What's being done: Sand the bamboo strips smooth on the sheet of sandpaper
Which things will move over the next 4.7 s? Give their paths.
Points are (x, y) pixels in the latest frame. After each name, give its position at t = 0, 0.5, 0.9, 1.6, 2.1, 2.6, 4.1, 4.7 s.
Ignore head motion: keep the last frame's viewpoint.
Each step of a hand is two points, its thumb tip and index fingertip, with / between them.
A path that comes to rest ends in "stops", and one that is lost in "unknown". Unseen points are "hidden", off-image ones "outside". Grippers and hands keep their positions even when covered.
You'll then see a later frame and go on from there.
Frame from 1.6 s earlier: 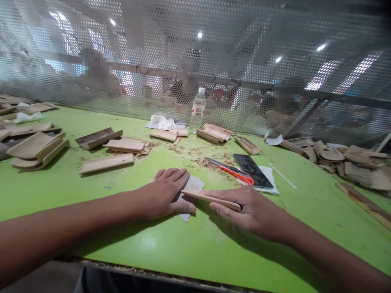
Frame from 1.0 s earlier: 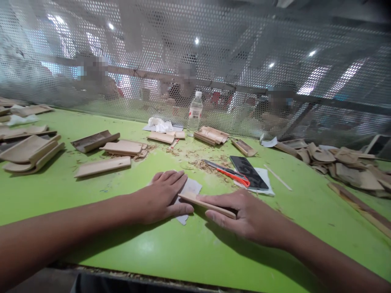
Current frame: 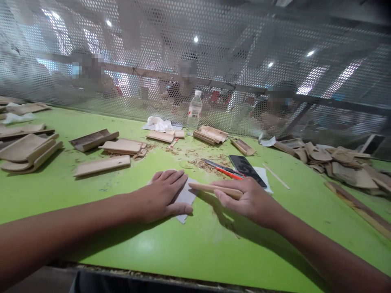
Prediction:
curved light bamboo strip: (215, 190) (214, 196) (216, 187) (210, 202) (209, 197) (211, 200) (209, 198) (212, 203)
right hand: (216, 197)/(205, 193) (216, 198)/(211, 202) (218, 195)/(213, 200) (215, 202)/(215, 210) (213, 205)/(209, 211) (214, 203)/(219, 213) (210, 202)/(213, 209) (213, 209)/(216, 215)

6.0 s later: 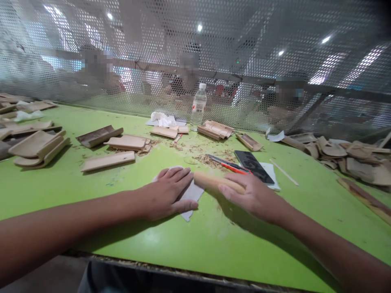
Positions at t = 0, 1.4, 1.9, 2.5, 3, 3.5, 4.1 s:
curved light bamboo strip: (219, 184) (220, 182) (220, 186) (217, 189) (218, 188) (217, 188) (215, 197)
right hand: (218, 190)/(224, 198) (218, 193)/(236, 207) (219, 194)/(237, 206) (218, 198)/(232, 209) (216, 199)/(234, 212) (216, 201)/(233, 214) (216, 205)/(235, 217)

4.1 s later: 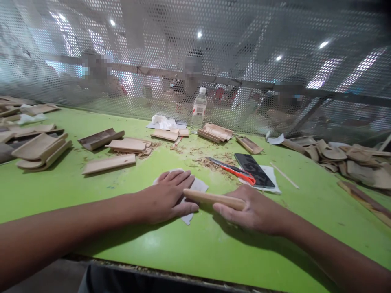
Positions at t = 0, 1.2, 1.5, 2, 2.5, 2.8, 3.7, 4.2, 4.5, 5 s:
curved light bamboo strip: (214, 199) (212, 202) (212, 202) (213, 203) (214, 195) (215, 196) (216, 192) (214, 198) (216, 192) (215, 199)
right hand: (216, 207)/(234, 219) (214, 214)/(235, 221) (213, 214)/(230, 224) (212, 214)/(224, 224) (214, 205)/(230, 217) (213, 203)/(234, 214) (214, 202)/(235, 216) (215, 206)/(234, 219) (215, 203)/(235, 215) (215, 206)/(234, 219)

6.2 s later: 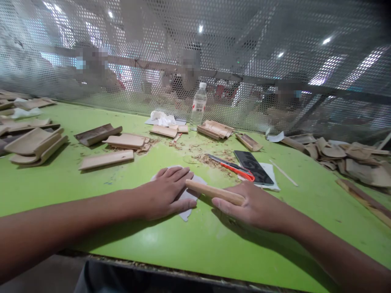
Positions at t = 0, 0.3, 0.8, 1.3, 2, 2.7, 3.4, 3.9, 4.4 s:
curved light bamboo strip: (214, 192) (215, 193) (230, 174) (218, 184) (224, 176) (216, 179) (221, 181) (218, 187) (217, 192)
left hand: (198, 204)/(193, 176) (197, 204)/(193, 176) (197, 204)/(196, 177) (198, 203)/(192, 168) (197, 203)/(194, 173) (195, 202)/(194, 176) (197, 203)/(192, 167) stops
right hand: (214, 203)/(236, 212) (214, 203)/(234, 213) (239, 171)/(258, 207) (214, 192)/(230, 211) (228, 170)/(243, 199) (224, 190)/(210, 188) (217, 186)/(221, 200) (218, 188)/(226, 205) (217, 192)/(233, 210)

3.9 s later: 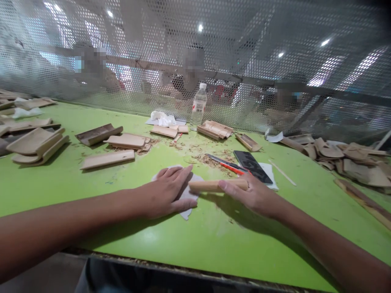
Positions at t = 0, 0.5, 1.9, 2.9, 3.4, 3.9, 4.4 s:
curved light bamboo strip: (218, 186) (217, 191) (216, 187) (215, 191) (222, 177) (218, 187) (214, 182)
left hand: (197, 203)/(193, 168) (197, 203)/(193, 168) (198, 202)/(194, 173) (197, 202)/(194, 175) (196, 201)/(194, 176) (196, 201)/(192, 169) (197, 202)/(192, 169)
right hand: (218, 188)/(226, 205) (217, 192)/(232, 209) (214, 193)/(232, 207) (212, 199)/(225, 212) (229, 168)/(247, 198) (218, 178)/(237, 202) (213, 188)/(224, 203)

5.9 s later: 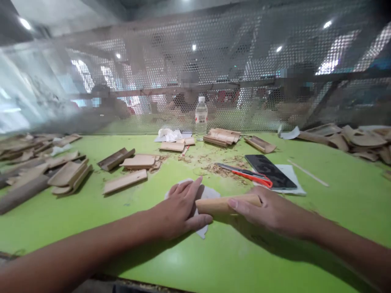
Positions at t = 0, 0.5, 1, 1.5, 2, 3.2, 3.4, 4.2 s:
curved light bamboo strip: (228, 204) (226, 203) (230, 190) (231, 191) (230, 197) (231, 197) (228, 195) (227, 211)
left hand: (212, 219)/(202, 180) (210, 216)/(200, 178) (210, 216)/(202, 177) (210, 215)/(201, 178) (210, 214)/(202, 178) (212, 214)/(205, 178) (214, 211)/(216, 179) (206, 218)/(206, 226)
right hand: (230, 204)/(244, 212) (229, 208)/(249, 220) (230, 203)/(246, 215) (228, 202)/(246, 214) (228, 210)/(252, 226) (228, 208)/(237, 220) (233, 188)/(246, 202) (228, 194)/(233, 217)

